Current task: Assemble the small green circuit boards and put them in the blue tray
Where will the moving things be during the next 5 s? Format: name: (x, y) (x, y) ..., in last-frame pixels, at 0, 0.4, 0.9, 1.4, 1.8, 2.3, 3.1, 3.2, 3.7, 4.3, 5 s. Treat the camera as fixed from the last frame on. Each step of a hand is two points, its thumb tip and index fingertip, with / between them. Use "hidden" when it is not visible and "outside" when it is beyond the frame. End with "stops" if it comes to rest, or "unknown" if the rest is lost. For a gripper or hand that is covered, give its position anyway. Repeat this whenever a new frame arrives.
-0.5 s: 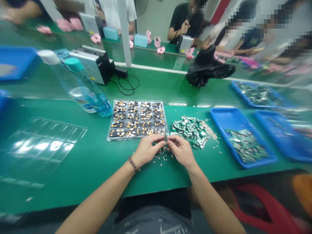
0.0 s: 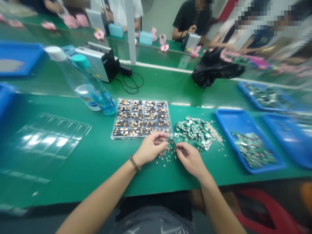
small green circuit board: (171, 142) (165, 141) (173, 161) (172, 156) (172, 153) (171, 152) (169, 148) (168, 144) (164, 135) (163, 133) (162, 133)
small black and orange camera module: hidden hidden hidden hidden hidden hidden hidden (153, 127) (170, 122) (168, 134) (166, 134)
left hand: (170, 145)/(170, 138) (171, 143)/(170, 137) (177, 170)/(183, 157) (176, 163)/(178, 158) (174, 160)/(180, 148) (174, 158)/(176, 153) (176, 152)/(174, 145) (175, 150)/(173, 141) (171, 140)/(168, 131) (166, 136)/(165, 129) (166, 137)/(164, 129)
right hand: (177, 149)/(175, 147) (172, 149)/(170, 149) (153, 133)/(153, 135) (149, 132)/(150, 133) (149, 129)/(146, 132) (148, 132)/(147, 132) (150, 128)/(149, 129) (154, 126)/(153, 127) (171, 124)/(169, 123) (170, 137)/(167, 135) (168, 137)/(166, 135)

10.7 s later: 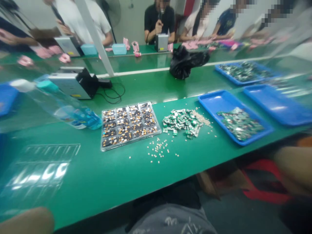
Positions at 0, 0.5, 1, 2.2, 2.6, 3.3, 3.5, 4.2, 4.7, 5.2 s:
small green circuit board: hidden hidden (191, 131) (146, 137) (158, 139) (145, 141) (146, 138) (147, 133) stops
small black and orange camera module: hidden hidden hidden hidden hidden hidden (150, 126) (153, 132) stops

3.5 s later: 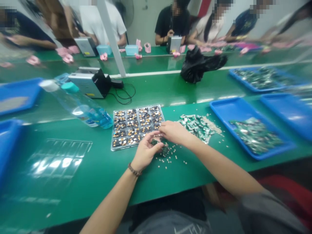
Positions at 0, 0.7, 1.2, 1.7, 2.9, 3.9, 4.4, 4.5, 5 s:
small green circuit board: (155, 141) (157, 136) (157, 137) (157, 137) (253, 121) (272, 132) (266, 132) (265, 134) (258, 137)
small black and orange camera module: (160, 129) (163, 136) (162, 137) (162, 137) hidden hidden hidden hidden hidden
right hand: (162, 133)/(162, 136) (167, 138)/(165, 136) (165, 140)/(162, 138) (164, 141)/(162, 138) (249, 127)/(249, 127) (274, 138)/(272, 138) (271, 138)/(271, 139) (269, 138)/(270, 140) (273, 138)/(273, 140)

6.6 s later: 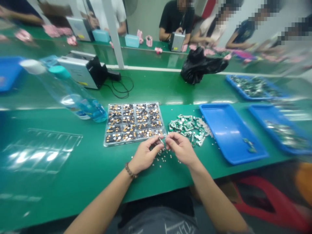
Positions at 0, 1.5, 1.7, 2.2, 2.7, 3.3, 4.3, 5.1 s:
small green circuit board: (162, 140) (149, 137) (149, 133) (152, 134) (152, 134) (153, 135) (154, 136) (247, 140)
small black and orange camera module: hidden (159, 131) (158, 136) (158, 136) (157, 136) (158, 137) (159, 138) hidden
left hand: (163, 145)/(164, 137) (158, 140)/(158, 143) (156, 137)/(156, 139) (158, 138)/(154, 136) (158, 138)/(154, 136) (159, 139)/(155, 137) (159, 140)/(154, 132) (157, 139)/(155, 132)
right hand: (167, 139)/(166, 142) (160, 130)/(158, 129) (162, 137)/(160, 135) (161, 139)/(158, 138) (160, 139)/(158, 138) (161, 140)/(158, 139) (163, 142)/(161, 141) (251, 144)/(252, 145)

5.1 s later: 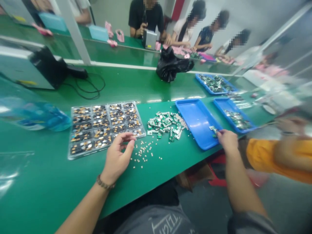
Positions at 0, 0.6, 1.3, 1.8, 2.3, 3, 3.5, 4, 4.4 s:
small green circuit board: hidden (174, 133) (143, 144) (145, 147) (139, 146) (145, 157) (142, 150) (131, 140) (132, 140)
small black and orange camera module: hidden hidden hidden hidden hidden hidden (124, 135) (138, 142) (137, 142)
left hand: (134, 141)/(132, 135) (139, 144)/(138, 137) (142, 148)/(143, 144) (143, 150)/(147, 143) (140, 148)/(137, 138) (148, 163)/(152, 149) (145, 156)/(147, 145) (136, 143)/(134, 136) (136, 142)/(134, 137)
right hand: (217, 132)/(218, 133) (173, 139)/(172, 138) (144, 145)/(143, 145) (145, 147)/(143, 147) (144, 148)/(143, 147) (126, 136)/(127, 137) (125, 136)/(124, 137) (140, 146)/(141, 144) (140, 145)/(137, 143)

